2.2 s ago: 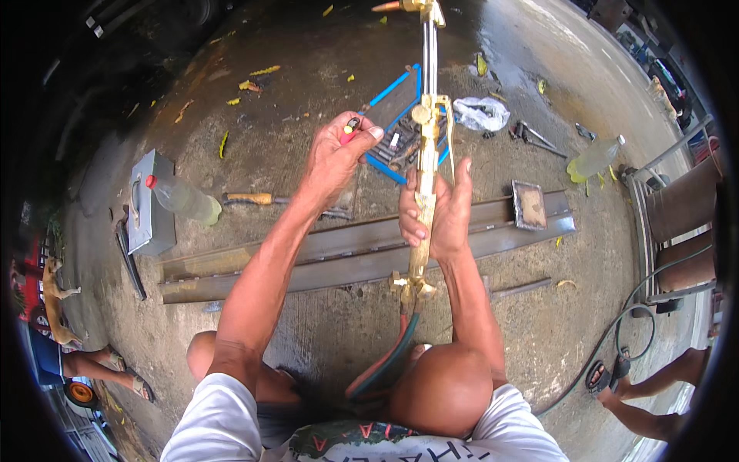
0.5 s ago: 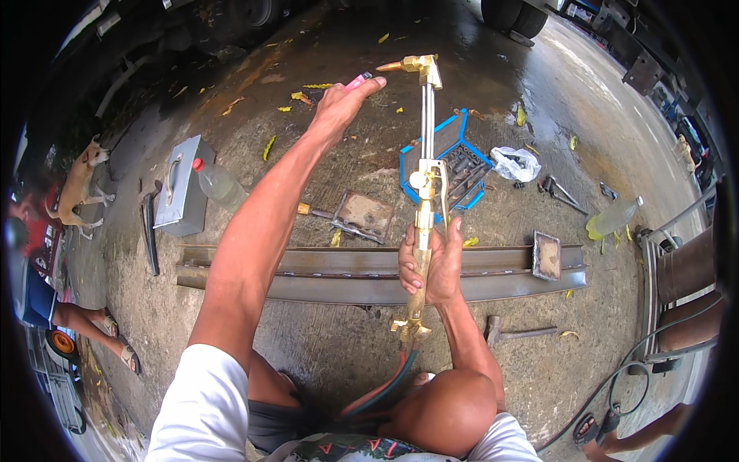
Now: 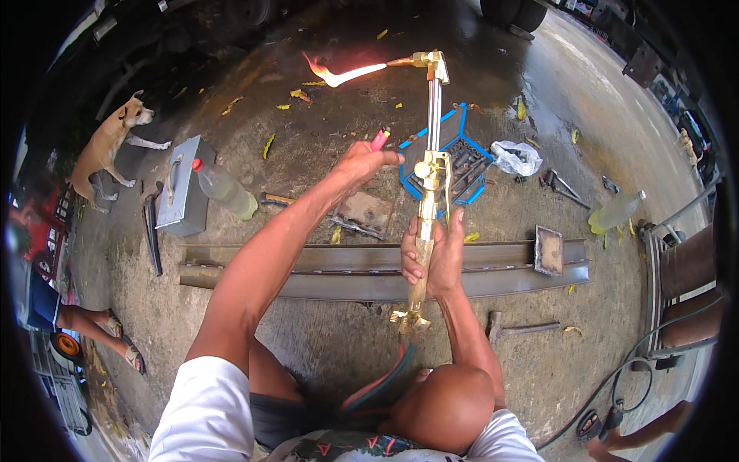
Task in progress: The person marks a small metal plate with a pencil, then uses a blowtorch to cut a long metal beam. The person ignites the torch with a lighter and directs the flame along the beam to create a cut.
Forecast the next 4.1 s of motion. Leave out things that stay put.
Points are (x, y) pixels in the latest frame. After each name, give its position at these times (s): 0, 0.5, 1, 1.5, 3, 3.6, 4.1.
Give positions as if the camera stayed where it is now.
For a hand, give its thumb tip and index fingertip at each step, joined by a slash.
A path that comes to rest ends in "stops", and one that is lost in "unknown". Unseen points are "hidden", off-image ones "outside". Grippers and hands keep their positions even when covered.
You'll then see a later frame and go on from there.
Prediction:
brass cutting torch: (431, 192) (452, 193) (418, 203) (401, 210) (405, 222) (423, 220) (425, 223)
pink lighter: (380, 140) (395, 298) (390, 210) (400, 185) (394, 187) (386, 282) (389, 312)
left hand: (395, 155)/(372, 165) (412, 296)/(406, 297) (401, 206)/(385, 205) (399, 179)/(384, 192) (398, 191)/(388, 209) (402, 286)/(392, 305) (402, 318)/(404, 321)
right hand: (465, 208)/(413, 232) (488, 202)/(435, 217) (451, 206)/(406, 229) (428, 215)/(391, 239) (430, 224)/(399, 250) (455, 216)/(415, 241) (454, 221)/(414, 245)

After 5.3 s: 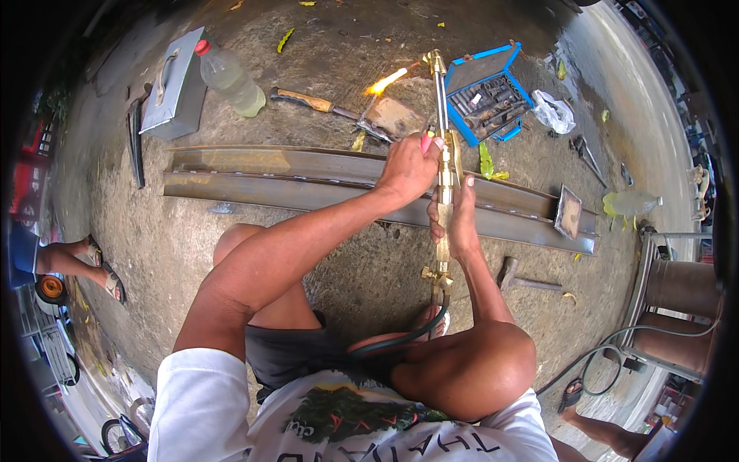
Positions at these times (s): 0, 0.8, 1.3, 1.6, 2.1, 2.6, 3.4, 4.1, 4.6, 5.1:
brass cutting torch: (446, 173) (441, 176) (434, 179) (430, 178) stops
pink lighter: (426, 141) (420, 145) (410, 147) (407, 148) (404, 148) stops
left hand: (439, 141)/(428, 158) (433, 144)/(423, 166) (424, 147)/(416, 168) (419, 147)/(412, 167) stops
right hand: (474, 175)/(435, 198) (465, 179)/(430, 202) (453, 177)/(424, 202) (448, 176)/(421, 201) (445, 176)/(418, 202) stops

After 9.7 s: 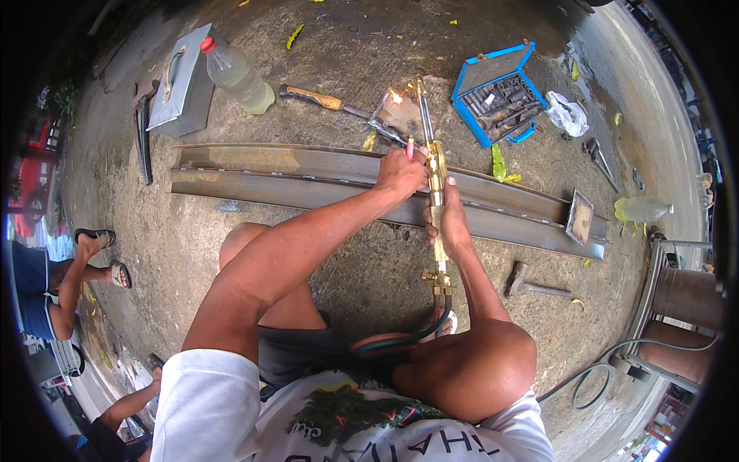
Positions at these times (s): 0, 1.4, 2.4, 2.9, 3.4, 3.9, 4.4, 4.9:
pink lighter: (410, 149) (416, 257) (417, 244) (412, 168) (416, 164) (410, 155) stops
left hand: (426, 149)/(423, 166) (425, 274)/(421, 280) (423, 253)/(415, 268) (430, 173)/(432, 183) (434, 169)/(438, 179) (427, 151)/(430, 165) stops

